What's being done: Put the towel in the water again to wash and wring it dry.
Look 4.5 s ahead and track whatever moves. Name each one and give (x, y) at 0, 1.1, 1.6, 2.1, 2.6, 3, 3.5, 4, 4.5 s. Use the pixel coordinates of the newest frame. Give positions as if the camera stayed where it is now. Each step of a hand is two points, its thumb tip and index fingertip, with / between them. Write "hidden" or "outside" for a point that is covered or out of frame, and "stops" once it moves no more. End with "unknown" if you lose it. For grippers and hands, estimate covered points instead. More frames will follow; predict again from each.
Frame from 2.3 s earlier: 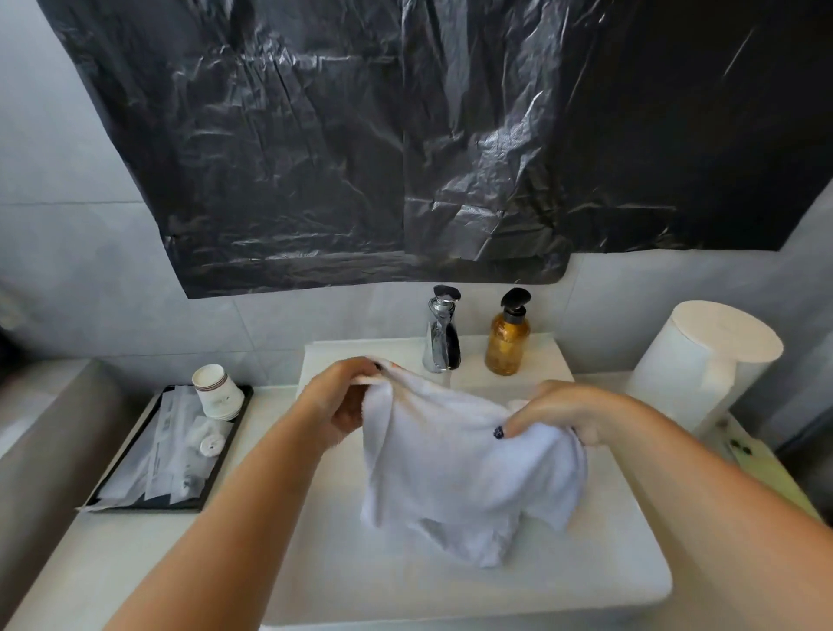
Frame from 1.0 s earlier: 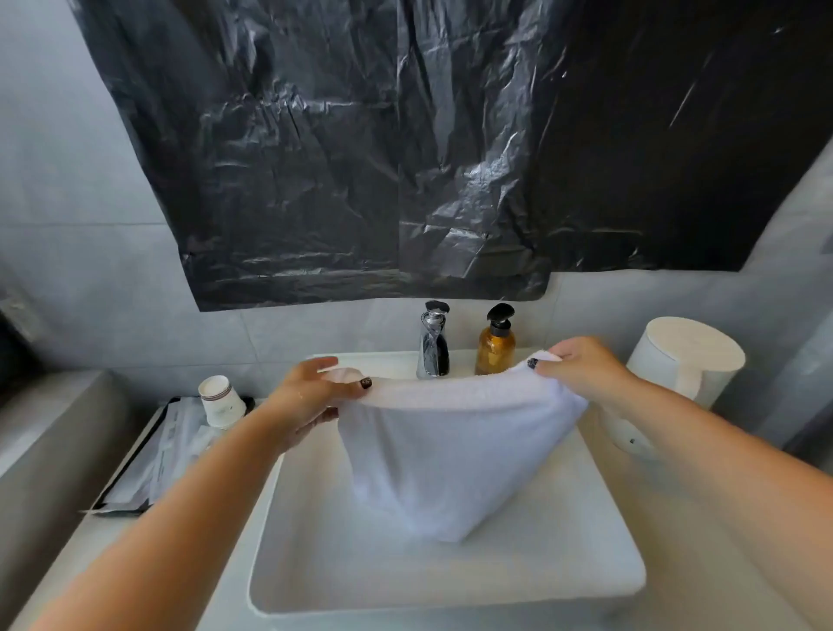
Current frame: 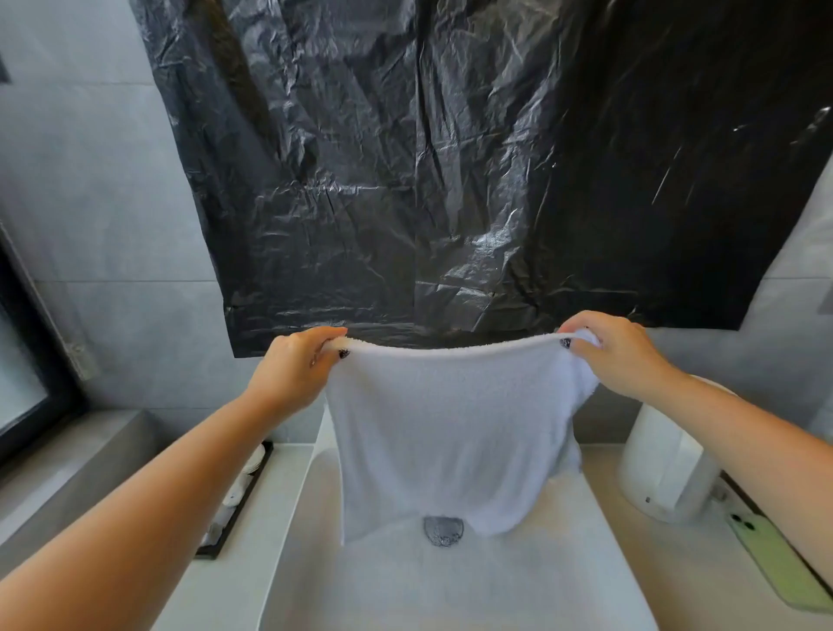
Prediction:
white towel: (453, 432) (457, 411) (455, 548) (455, 552) (459, 529) (466, 535) (442, 508) (420, 505) (432, 503)
left hand: (336, 346)/(342, 327) (345, 345)/(339, 363) (361, 517)/(342, 540) (374, 617)/(387, 564) (410, 524)/(411, 478) (445, 544)/(447, 522) (456, 540)/(456, 501) (423, 472)/(445, 474) (465, 510)/(469, 514)
right hand: (568, 337)/(557, 337) (573, 330)/(570, 339) (560, 531)/(570, 538) (530, 614)/(499, 562) (513, 519)/(500, 484) (485, 562)/(475, 505) (459, 497)/(438, 476) (422, 452)/(415, 463) (407, 445)/(407, 439)

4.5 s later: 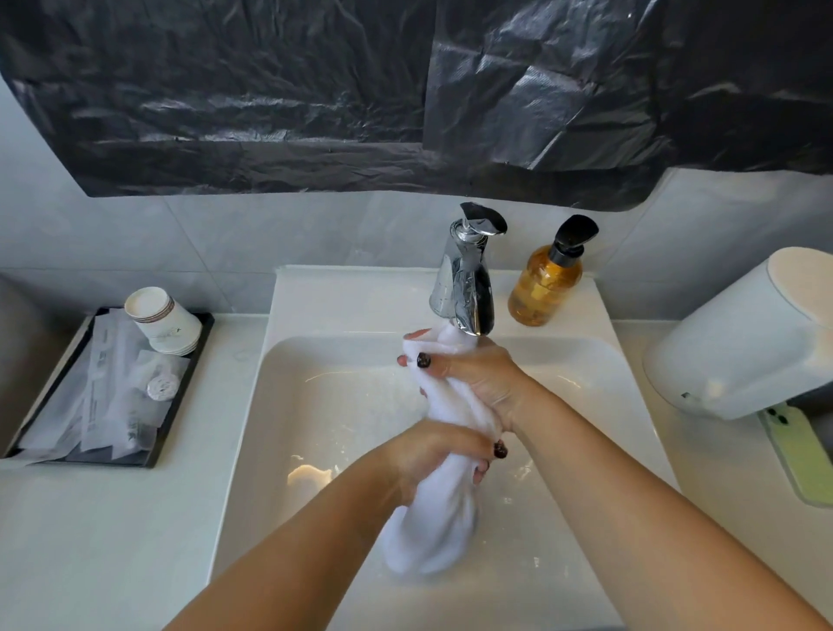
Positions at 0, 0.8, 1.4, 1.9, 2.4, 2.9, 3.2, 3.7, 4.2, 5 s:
white towel: (446, 449) (448, 420) (466, 394) (462, 382) (475, 409) (463, 455) (464, 449) (457, 440) (437, 360) (444, 373)
left hand: (496, 463)/(496, 457) (481, 372)/(484, 378) (476, 361)/(467, 346) (431, 370)/(434, 359) (487, 444)/(473, 362) (478, 443)/(504, 439) (501, 422)/(497, 424) (494, 412)/(492, 415) (462, 352)/(470, 365) (449, 338)/(444, 345)
right hand: (408, 365)/(406, 348) (511, 414)/(507, 373) (474, 416)/(482, 414) (492, 406)/(498, 396) (502, 407)/(480, 369) (470, 406)/(434, 355) (446, 371)/(421, 352) (417, 356)/(429, 364) (472, 363)/(461, 338) (510, 358)/(499, 356)

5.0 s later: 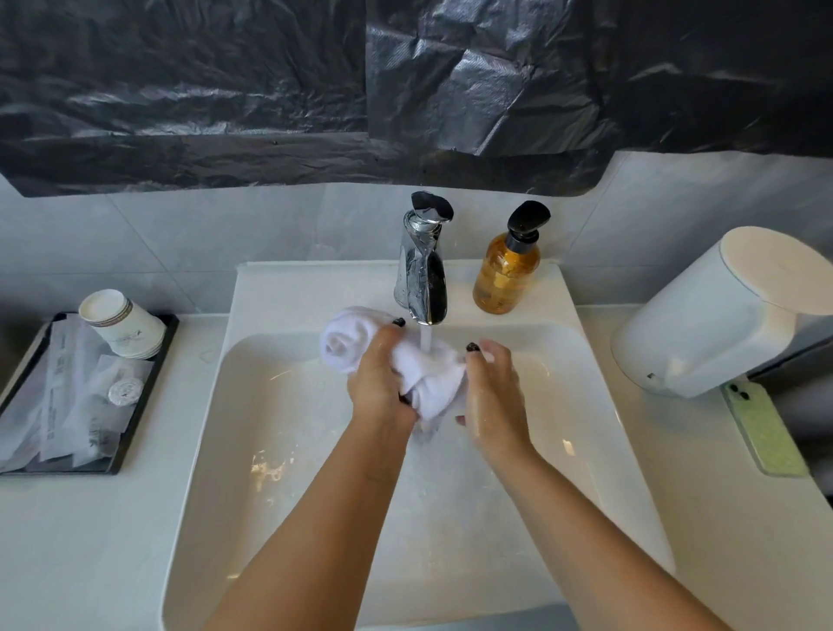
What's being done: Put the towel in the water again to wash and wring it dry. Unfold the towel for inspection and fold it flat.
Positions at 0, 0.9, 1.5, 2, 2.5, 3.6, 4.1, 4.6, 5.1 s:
white towel: (406, 364) (354, 365) (345, 376) (443, 369) (409, 357) (396, 371) (284, 430) (303, 458) (301, 477)
left hand: (409, 329)/(408, 337) (381, 345)/(352, 349) (364, 352)/(334, 359) (432, 350)/(451, 358) (389, 327)/(413, 334) (404, 333)/(410, 351) (287, 391)/(303, 416) (307, 419)/(322, 441) (303, 433)/(323, 458)
right hand: (468, 346)/(462, 345) (408, 467)/(413, 449) (420, 336)/(410, 336) (427, 231)/(412, 203) (475, 331)/(464, 317) (434, 277)/(416, 235) (474, 425)/(486, 398) (460, 458)/(456, 437) (465, 473)/(448, 455)

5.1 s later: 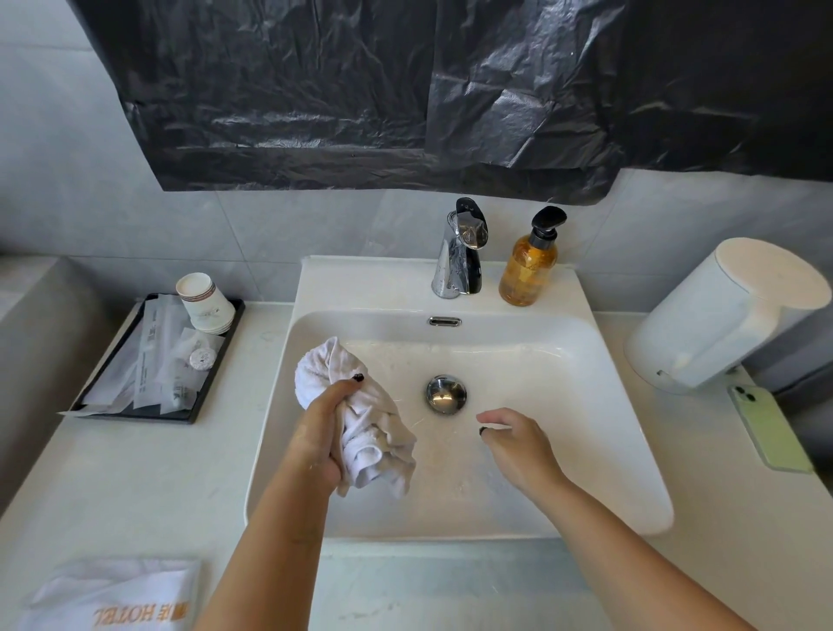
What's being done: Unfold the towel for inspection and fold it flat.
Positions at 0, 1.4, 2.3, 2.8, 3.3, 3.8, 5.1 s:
white towel: (358, 416) (455, 334) (423, 329) (467, 380) (454, 348) (415, 353) (409, 353)
left hand: (363, 378)/(374, 407) (472, 303)/(484, 324) (461, 328)/(453, 314) (491, 374)/(483, 353) (472, 335)/(484, 344) (419, 339)/(447, 347) (402, 405)/(427, 315)
right hand: (491, 431)/(476, 418) (483, 316)/(472, 336) (428, 322)/(409, 332) (420, 320)/(433, 314) (499, 235)/(495, 200) (472, 279)/(458, 236) (551, 175)/(512, 135)

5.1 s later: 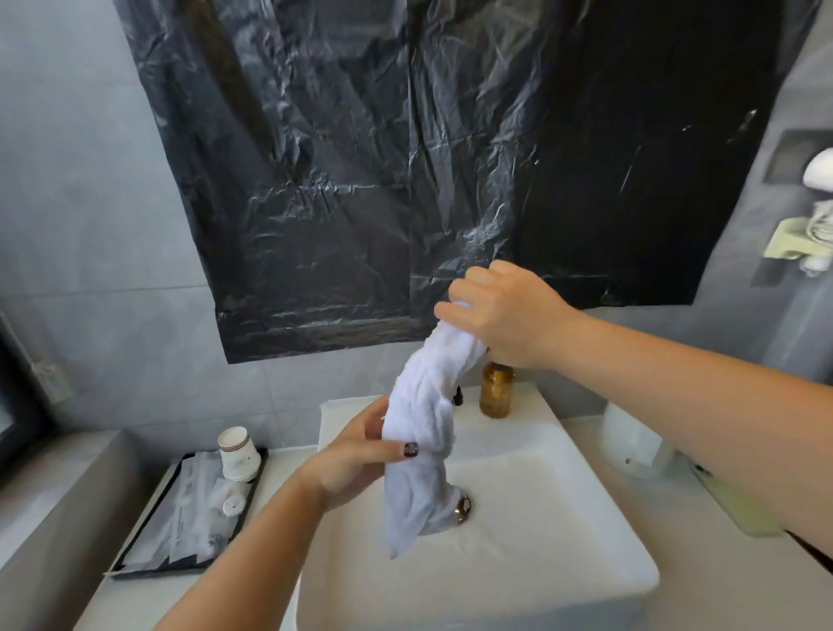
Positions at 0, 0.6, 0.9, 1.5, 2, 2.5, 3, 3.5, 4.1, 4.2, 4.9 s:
white towel: (423, 429) (471, 413) (489, 415) (493, 445) (449, 464) (419, 456) (428, 460) (446, 447) (463, 442) (463, 445) (423, 416)
left hand: (424, 455)/(430, 409) (481, 383)/(492, 366) (507, 376)/(513, 377) (511, 402)/(507, 401) (493, 417)/(485, 409) (462, 430)/(450, 413) (468, 430)/(458, 411) (463, 419)/(457, 393) (469, 421)/(466, 394) (475, 425)/(465, 400) (460, 389)/(467, 397)
right hand: (481, 325)/(457, 311) (496, 366)/(490, 289) (528, 386)/(533, 333) (490, 361)/(506, 323) (488, 376)/(468, 363) (467, 428)/(478, 405) (492, 431)/(498, 424) (488, 435)/(496, 435) (490, 447)/(492, 446) (495, 446)/(504, 435) (454, 452)/(459, 399)

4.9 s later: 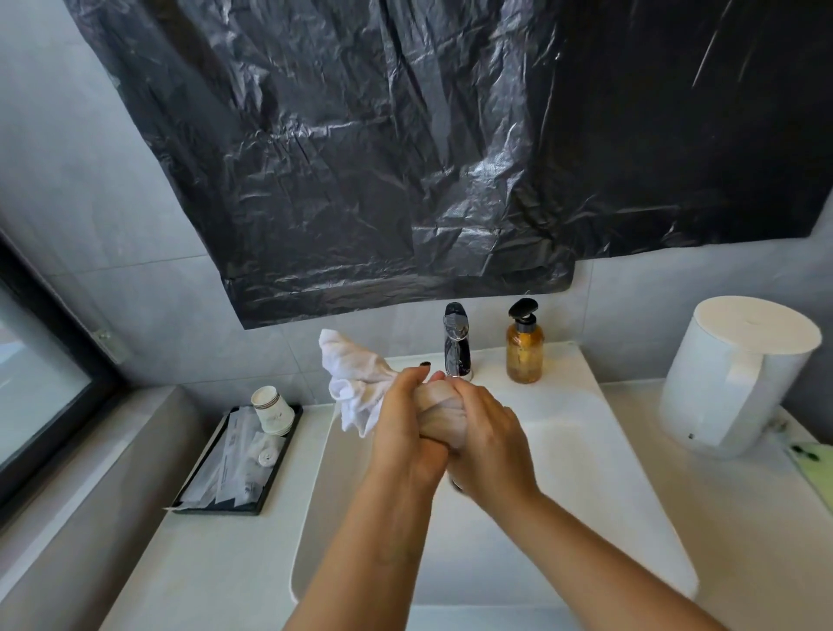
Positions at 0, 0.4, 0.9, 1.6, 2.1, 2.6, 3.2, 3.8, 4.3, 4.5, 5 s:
white towel: (397, 397) (460, 393) (516, 417) (478, 416) (473, 421) (474, 426) (438, 402) (418, 439) (456, 426) (491, 399) (474, 417)
left hand: (438, 368)/(447, 376) (439, 402)/(441, 385) (539, 404)/(572, 413) (450, 406)/(448, 395) (444, 410)/(442, 401) (454, 422)/(442, 408) (457, 389)/(441, 380) (431, 363)/(507, 392) (507, 434)/(496, 413) (479, 425)/(471, 390) (452, 413)/(456, 389)
right hand: (438, 435)/(441, 378) (503, 361)/(472, 341) (519, 310)/(512, 326) (469, 429)/(477, 418) (460, 436)/(466, 430) (461, 444)/(463, 444) (466, 445)/(527, 376) (451, 327)/(452, 315) (546, 407)/(505, 352) (509, 407)/(500, 391) (477, 446)/(480, 440)

